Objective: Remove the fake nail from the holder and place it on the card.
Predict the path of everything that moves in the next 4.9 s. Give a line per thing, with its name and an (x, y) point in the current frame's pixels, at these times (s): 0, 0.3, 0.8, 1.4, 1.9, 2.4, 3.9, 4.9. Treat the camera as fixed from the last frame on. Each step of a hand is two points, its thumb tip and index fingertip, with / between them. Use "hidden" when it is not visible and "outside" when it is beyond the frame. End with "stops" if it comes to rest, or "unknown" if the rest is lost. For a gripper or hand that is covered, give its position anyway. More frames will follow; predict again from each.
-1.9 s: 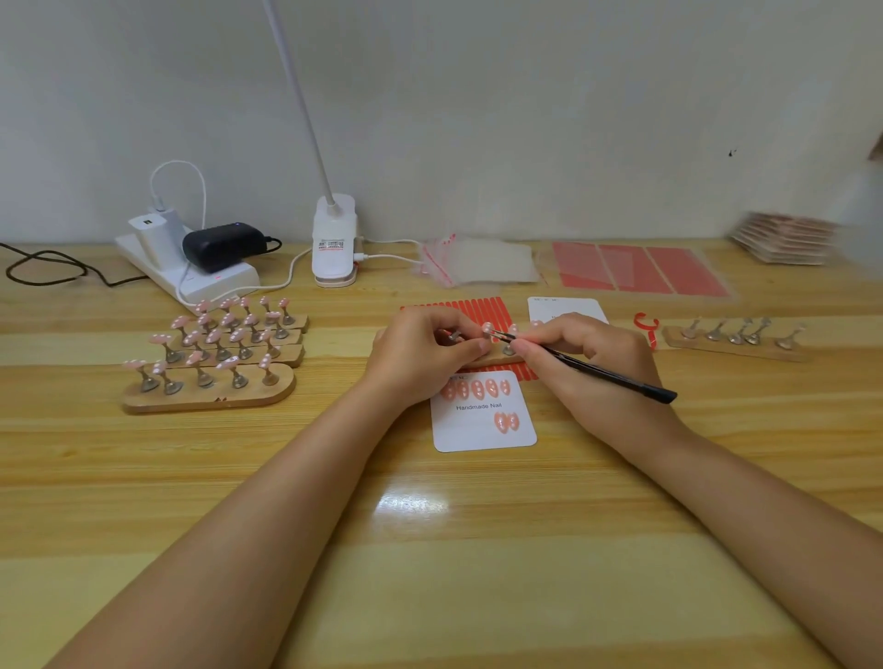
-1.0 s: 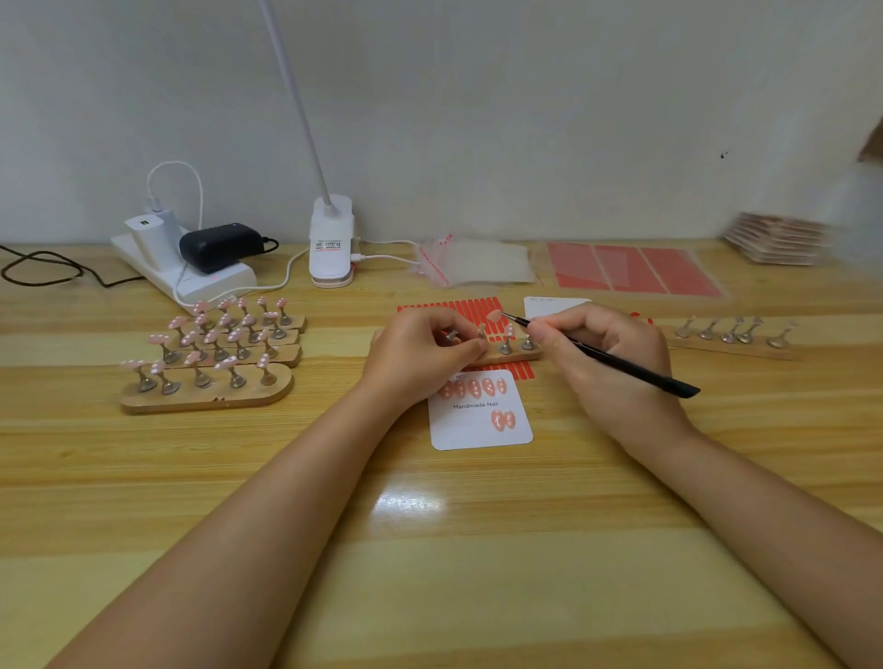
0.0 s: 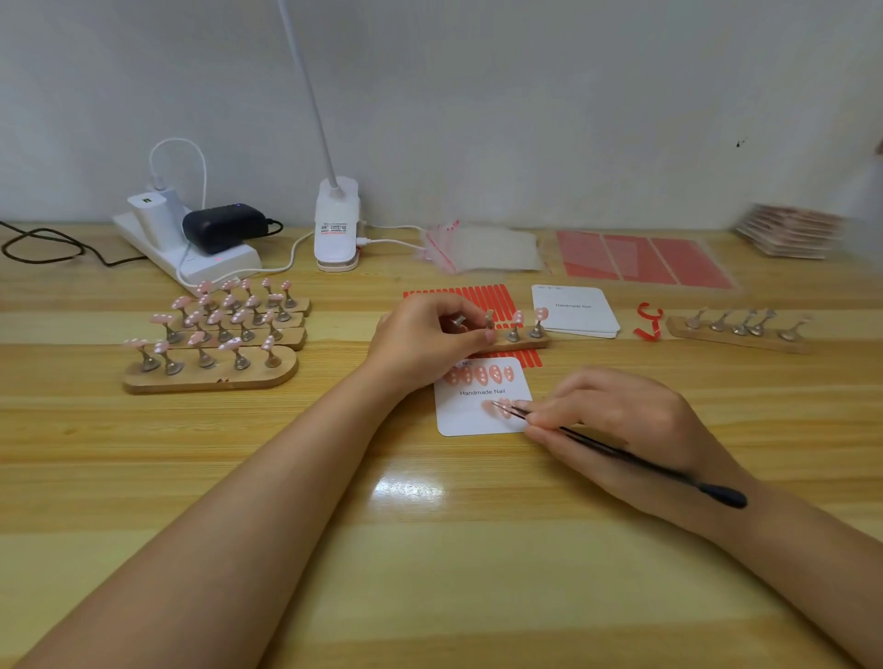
black tweezers: (624, 455) (619, 467) (658, 417) (666, 382) (664, 376) (661, 377) (607, 356) (610, 345)
pink fake nail: (517, 317) (517, 317) (517, 317) (523, 320) (501, 321) (499, 321) (495, 319) (502, 317)
left hand: (505, 329)/(496, 322) (504, 329)/(498, 323) (494, 330)/(490, 327) (523, 345)/(508, 331) (497, 346)/(479, 338) (515, 337)/(503, 334) (505, 338)/(501, 332) (507, 339)/(500, 336)
right hand: (528, 420)/(522, 417) (531, 433)/(522, 428) (553, 383)/(555, 374) (571, 344)/(584, 349) (574, 338)/(582, 343) (569, 344)/(581, 350) (533, 326)/(529, 317) (530, 322)/(535, 327)

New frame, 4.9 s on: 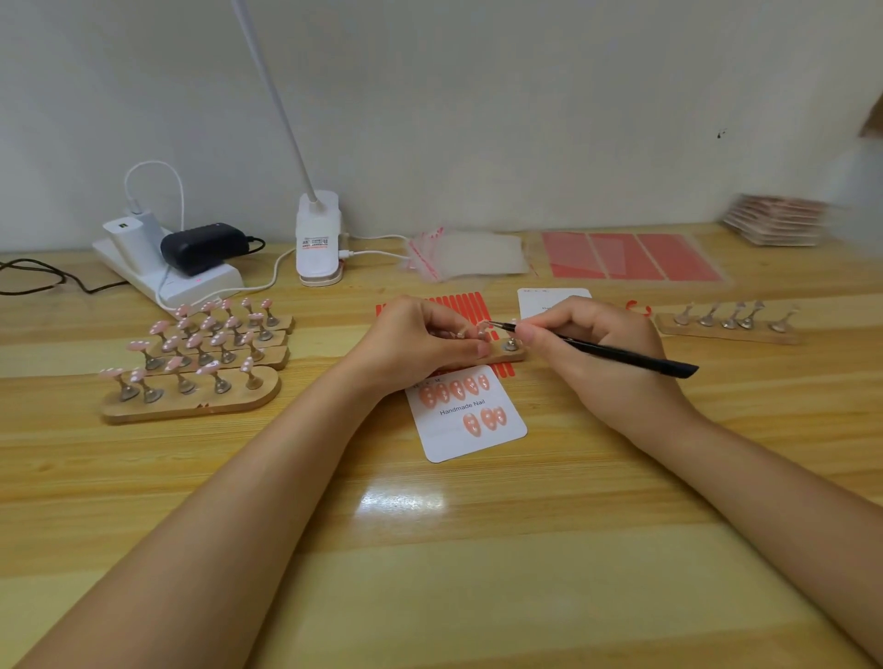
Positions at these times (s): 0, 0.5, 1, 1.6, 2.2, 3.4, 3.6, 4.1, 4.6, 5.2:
black tweezers: (593, 349) (602, 345) (588, 401) (591, 465) (591, 486) (605, 386) (606, 385) (601, 394) (628, 352) (651, 351)
pink fake nail: (483, 326) (501, 311) (457, 365) (460, 421) (457, 427) (454, 438) stops
pink fake nail: hidden (514, 326) (515, 326) (514, 325) (514, 325) (509, 330) (513, 330) (512, 331) (518, 309) (528, 308)
left hand: (492, 346)/(485, 343) (492, 345)/(487, 343) (492, 348)/(487, 342) (491, 346)/(484, 342) (489, 347)/(485, 345) (517, 345)/(509, 344) (517, 346)/(514, 351) (520, 346)/(514, 349) (516, 345)/(508, 347) (508, 344)/(504, 280)
right hand: (512, 329)/(515, 334) (522, 314)/(526, 318) (500, 378)/(491, 370) (495, 427)/(492, 426) (498, 435)/(500, 436) (530, 359)/(529, 347) (532, 354)/(529, 350) (536, 361)/(536, 353) (544, 320)/(544, 331) (568, 310)/(571, 319)

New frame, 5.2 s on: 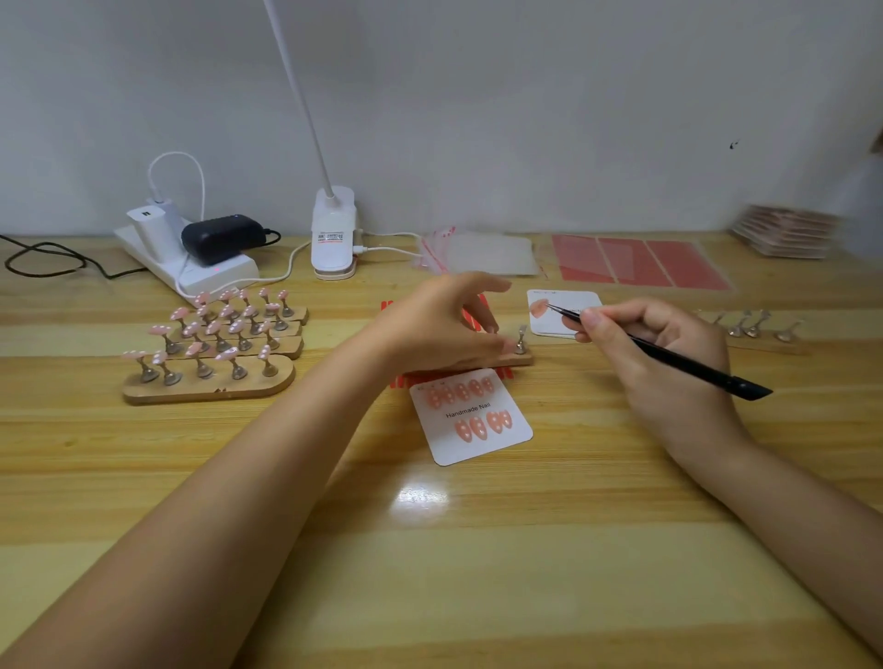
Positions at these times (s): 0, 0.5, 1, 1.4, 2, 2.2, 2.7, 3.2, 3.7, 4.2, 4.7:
black tweezers: (658, 353) (638, 387) (576, 443) (569, 448) (574, 477) (604, 456) (590, 419) (617, 379) (617, 392) (673, 372) (586, 371)
white nail display card: (470, 415) (470, 415) (463, 411) (459, 412) (465, 416) (467, 418) (471, 418) (482, 420) (469, 367) (465, 400) (479, 416)
pink fake nail: (479, 428) (479, 428) (479, 428) (476, 429) (472, 432) (474, 434) (475, 434) (477, 435) (450, 381) (441, 406) (454, 420)
pink fake nail: (464, 432) (464, 432) (464, 432) (459, 433) (459, 432) (459, 434) (459, 433) (461, 431) (442, 366) (440, 389) (454, 403)
pink fake nail: (539, 308) (496, 344) (436, 423) (437, 430) (438, 435) (438, 437) (440, 436) (442, 430) (429, 348) (433, 370) (448, 382)
left hand: (518, 343)/(516, 280) (418, 360)/(426, 355) (457, 456)/(441, 392) (451, 456)/(443, 389) (445, 455)/(442, 384) (443, 456)/(444, 386) (444, 449)/(440, 390) (452, 454)/(436, 407) (420, 374)/(414, 330) (421, 383)/(434, 374) (435, 389)/(446, 385)
right hand: (578, 311)/(581, 320) (550, 356)/(548, 359) (483, 433)/(483, 429) (483, 434)/(476, 436) (477, 460)/(478, 453) (496, 418)/(489, 417) (512, 397)/(500, 395) (532, 387)/(544, 373) (522, 391)/(552, 380) (629, 268)/(540, 307) (568, 321)/(521, 369)

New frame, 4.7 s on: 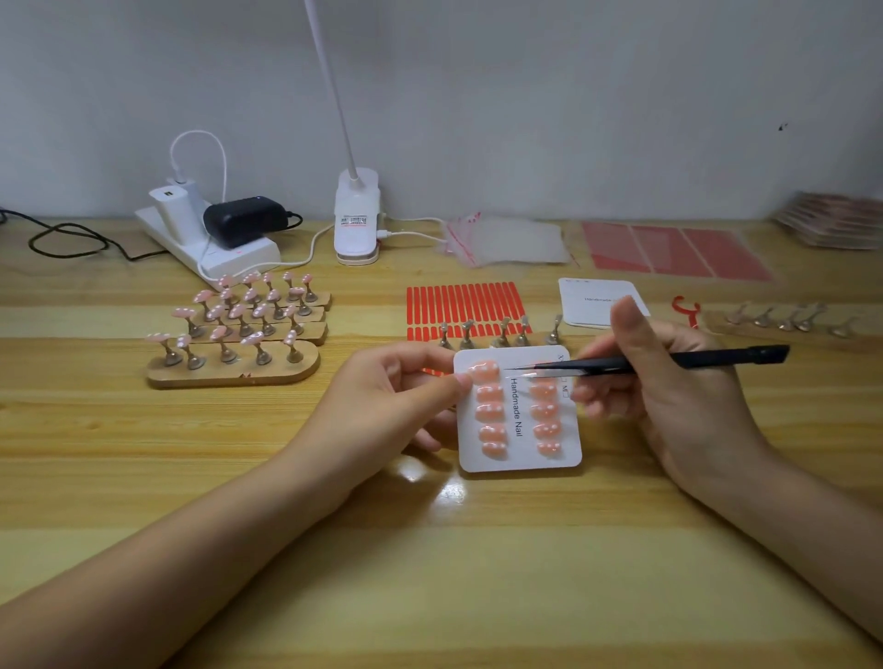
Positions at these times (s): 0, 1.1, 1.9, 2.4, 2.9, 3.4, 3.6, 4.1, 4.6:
black tweezers: (648, 363) (639, 364) (631, 368) (631, 367) (633, 379) (695, 366) (630, 399) (647, 380) (662, 374)
white nail display card: (517, 408) (515, 412) (516, 400) (515, 398) (506, 401) (494, 398) (499, 407) (521, 385) (515, 390)
pink fake nail: (490, 412) (488, 415) (489, 404) (488, 401) (480, 404) (462, 399) (470, 408) (491, 387) (487, 392)
pink fake nail: (488, 395) (488, 396) (487, 385) (486, 383) (478, 385) (463, 381) (471, 389) (490, 368) (488, 373)
pink fake nail: (484, 372) (491, 364) (486, 367) (485, 363) (477, 362) (463, 360) (471, 366) (490, 348) (488, 354)
left hand: (470, 379)/(483, 375) (467, 382)/(482, 379) (468, 373)/(481, 371) (469, 375)/(482, 373) (488, 364)/(473, 363) (474, 365)/(458, 362) (480, 372)/(468, 369) (478, 366)/(505, 363) (470, 367)/(492, 371)
right hand: (635, 307)/(568, 359) (587, 329)/(591, 355) (580, 328)/(588, 360) (580, 331)/(593, 360) (566, 341)/(577, 368) (663, 277)/(596, 353) (539, 366)/(569, 366) (568, 343)/(597, 337) (590, 328)/(557, 356)

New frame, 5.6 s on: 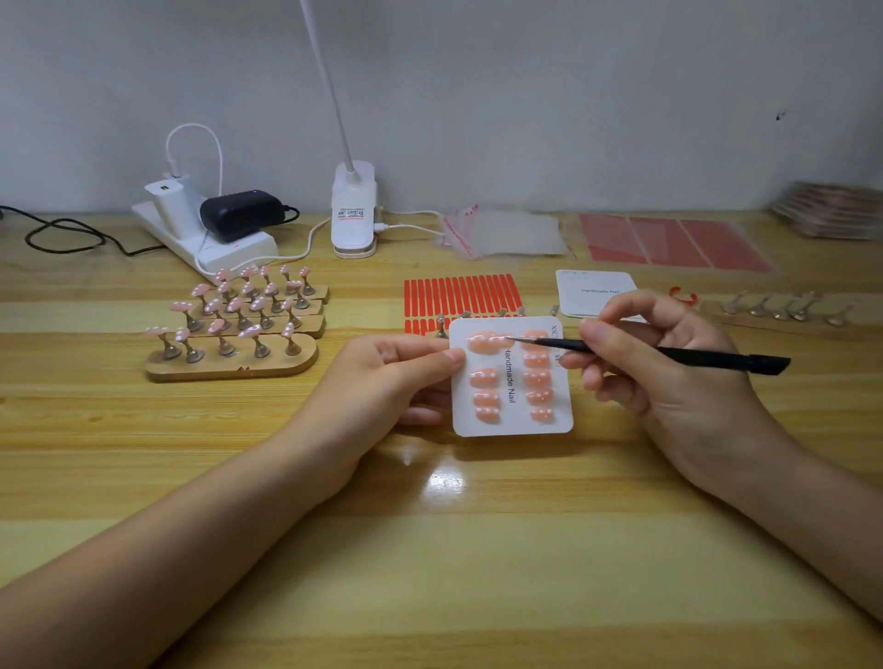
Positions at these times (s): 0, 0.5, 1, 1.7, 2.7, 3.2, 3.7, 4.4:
black tweezers: (648, 353) (630, 365) (628, 366) (631, 372) (653, 363) (676, 362) (656, 374) (641, 376)
white nail display card: (510, 375) (513, 373) (511, 372) (506, 375) (501, 373) (517, 358) (513, 362) (518, 372)
pink fake nail: (483, 379) (484, 377) (483, 377) (478, 379) (472, 377) (487, 361) (487, 365) (492, 375)
pink fake nail: (498, 342) (482, 359) (482, 357) (480, 361) (474, 358) (487, 344) (487, 348) (494, 356)
pink fake nail: (480, 343) (484, 340) (482, 338) (478, 339) (471, 339) (487, 325) (486, 328) (494, 337)
left hand: (466, 354)/(491, 361) (469, 351)/(490, 362) (468, 354)/(484, 362) (483, 362)/(489, 362) (477, 366)/(485, 359) (469, 358)/(493, 355) (471, 354)/(497, 348) (476, 362)/(501, 367)
right hand: (590, 338)/(598, 328) (568, 351)/(576, 343) (569, 347)/(575, 340) (565, 353)/(570, 345) (542, 343)/(577, 340) (580, 313)/(603, 316) (568, 331)/(549, 342) (563, 348)/(573, 337)

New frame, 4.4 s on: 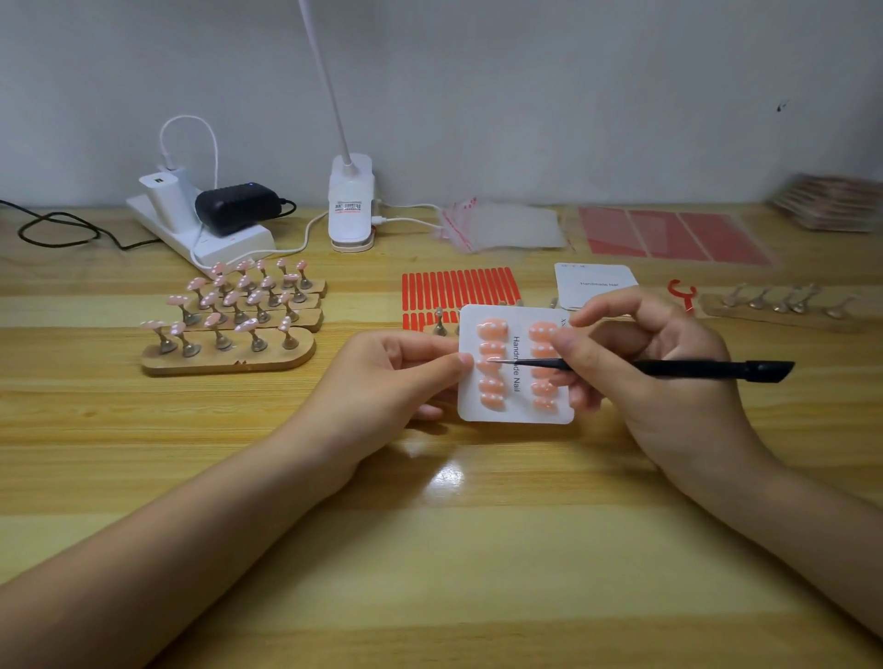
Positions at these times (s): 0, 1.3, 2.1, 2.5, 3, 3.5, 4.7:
black tweezers: (640, 367) (631, 358) (663, 358) (696, 341) (697, 330) (659, 358) (646, 370)
white nail display card: (516, 364) (516, 354) (510, 358) (496, 358) (491, 345) (508, 346) (507, 340)
pink fake nail: (490, 367) (490, 358) (487, 359) (468, 361) (466, 349) (482, 349) (482, 344)
pink fake nail: (493, 349) (489, 340) (484, 341) (470, 341) (463, 331) (480, 332) (480, 326)
pink fake nail: (493, 330) (488, 321) (485, 320) (472, 320) (463, 312) (480, 312) (478, 307)
left hand: (474, 355)/(499, 360) (467, 352)/(488, 355) (487, 361)/(485, 364) (479, 358)/(479, 364) (471, 353)/(471, 352) (474, 346)/(485, 346) (468, 353)/(482, 358)
right hand: (561, 339)/(572, 329) (566, 326)/(565, 320) (579, 302)/(587, 316) (712, 249)/(613, 304) (689, 253)/(628, 293) (551, 353)/(586, 340) (578, 336)/(584, 329)

